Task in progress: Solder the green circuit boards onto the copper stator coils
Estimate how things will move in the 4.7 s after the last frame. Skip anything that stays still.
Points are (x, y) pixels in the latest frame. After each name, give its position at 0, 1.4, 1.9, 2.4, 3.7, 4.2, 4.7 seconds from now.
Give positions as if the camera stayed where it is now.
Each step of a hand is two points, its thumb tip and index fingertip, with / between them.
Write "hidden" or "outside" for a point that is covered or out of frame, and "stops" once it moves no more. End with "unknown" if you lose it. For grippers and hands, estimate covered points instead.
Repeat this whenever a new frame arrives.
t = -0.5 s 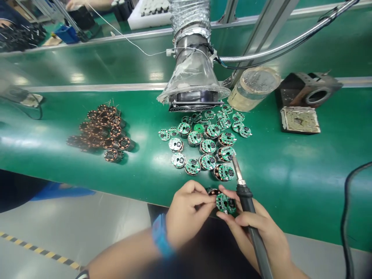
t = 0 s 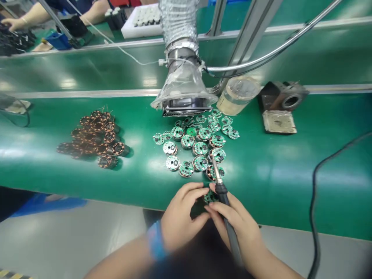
soldering iron: (224, 203) hidden hidden hidden hidden hidden (303, 123)
large bunch of soldered stators: (192, 149) (189, 148) (189, 151) (189, 155) (105, 76) (88, 71) (67, 65)
left hand: (203, 212)/(208, 193) (178, 160)/(190, 130) unknown

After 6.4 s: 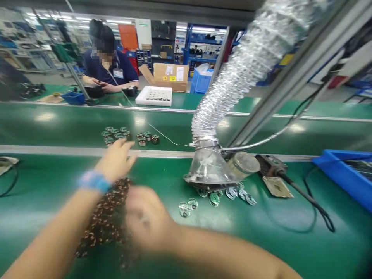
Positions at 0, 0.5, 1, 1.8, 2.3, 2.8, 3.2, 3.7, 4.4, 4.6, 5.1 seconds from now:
soldering iron: (305, 196) (305, 196) (305, 196) (305, 196) (305, 196) (330, 208) (267, 256) (306, 271) (281, 274) (283, 276) (276, 277)
pile of green circuit boards: (221, 195) (216, 196) (257, 240) (261, 238) stops
pile of copper stator coils: (109, 217) (109, 217) (109, 217) (140, 224) (158, 229) (178, 225) stops
left hand: (140, 157)/(139, 148) (221, 217)/(208, 190) (246, 250)/(236, 223) unknown
right hand: (139, 196)/(141, 185) (229, 198)/(224, 184) (272, 252)/(260, 225) (272, 214)/(257, 197) unknown

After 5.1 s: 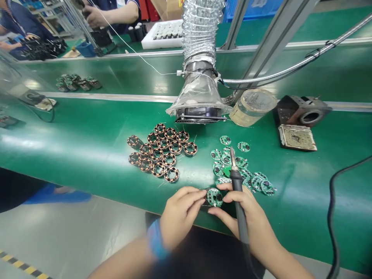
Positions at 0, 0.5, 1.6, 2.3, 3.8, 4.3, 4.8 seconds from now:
soldering iron: (239, 197) (262, 230) (261, 232) (242, 205) hidden hidden (251, 213)
left hand: (200, 201)/(209, 195) (205, 194)/(204, 198) (206, 195)/(205, 196) (202, 200)/(201, 198) (207, 202)/(206, 206) stops
right hand: (216, 208)/(226, 204) (266, 249)/(257, 222) (268, 250)/(262, 239) (225, 212)/(226, 205) unknown

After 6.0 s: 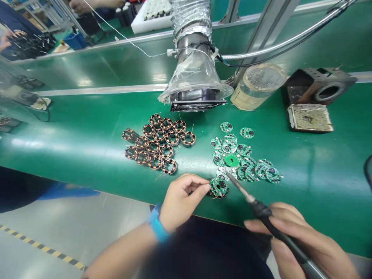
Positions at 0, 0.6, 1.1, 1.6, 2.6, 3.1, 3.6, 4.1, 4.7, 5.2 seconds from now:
soldering iron: (273, 226) (258, 236) (249, 202) (254, 199) (253, 177) (301, 178) (267, 194) (260, 196) (257, 202) (256, 206)
copper stator coil: (217, 190) (217, 189) (216, 189) (224, 191) (169, 200) (132, 171) stops
round green circuit board: (219, 187) (219, 186) (217, 186) (228, 191) (169, 198) (130, 171) stops
copper stator coil: (169, 167) (169, 167) (169, 167) (169, 167) (169, 167) (176, 172) (216, 189) (218, 191) (219, 193) (221, 195)
round green circuit board: hidden hidden hidden hidden hidden (245, 163) (221, 184) (221, 188) (221, 189) (223, 191)
left hand: (209, 186)/(210, 186) (208, 187)/(212, 186) (207, 186)/(212, 187) (213, 195)/(221, 185) (169, 203)/(165, 187) (179, 177)/(183, 173) (203, 196)/(202, 191) (202, 208)/(209, 207) (211, 198)/(216, 197) (210, 201)/(220, 191)
right hand: (266, 234)/(263, 219) (263, 243)/(258, 236) (238, 209)/(229, 202) (229, 201)/(240, 200) (239, 175)/(233, 170) (257, 170)/(274, 169) (232, 189)/(247, 187) (231, 196)/(237, 194) (227, 197)/(234, 197) (226, 200)/(232, 199)

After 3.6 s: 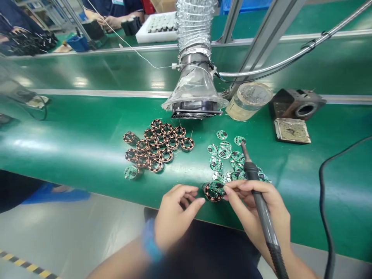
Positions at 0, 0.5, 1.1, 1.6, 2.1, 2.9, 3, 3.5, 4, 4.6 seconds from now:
soldering iron: (257, 195) (251, 198) (248, 204) (248, 207) (251, 220) (257, 239) (258, 239) (259, 239) (273, 237) (243, 205)
round green circuit board: (217, 187) (217, 191) (217, 191) (219, 194) stops
left hand: (200, 198)/(199, 194) (199, 210)/(206, 209) (208, 200)/(213, 199) (207, 202)/(216, 193) (207, 190)/(208, 196) (208, 189)/(209, 195) (208, 189)/(209, 195) (209, 189)/(209, 195) (210, 189)/(208, 197) (209, 207)/(213, 205)
right hand: (227, 191)/(240, 189) (226, 198)/(232, 195) (222, 199)/(229, 199) (221, 202)/(227, 201) unknown

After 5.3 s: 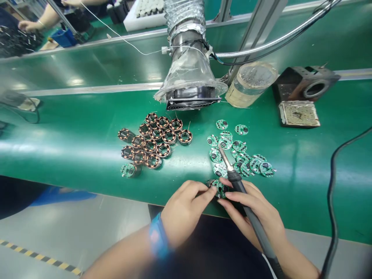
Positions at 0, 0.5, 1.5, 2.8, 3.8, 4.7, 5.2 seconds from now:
soldering iron: (244, 198) (273, 238) (267, 214) (261, 233) (262, 213) (243, 198) (227, 195)
copper stator coil: (214, 190) (215, 190) (215, 190) (215, 189) (213, 189) (219, 191) (203, 195)
round green circuit board: (217, 188) (219, 189) (219, 190) (217, 188) (215, 187) (222, 191) (203, 193)
left hand: (209, 200)/(218, 190) (208, 192)/(208, 197) (209, 193)/(208, 198) (208, 186)/(211, 184) (205, 184)/(210, 184) (210, 190)/(219, 191) (199, 201)/(200, 182)
right hand: (224, 200)/(224, 194) (280, 253)/(276, 239) (260, 224)/(254, 213) (265, 245)/(261, 237) (256, 225)/(248, 210) (222, 202)/(227, 202) (212, 204)/(210, 192)

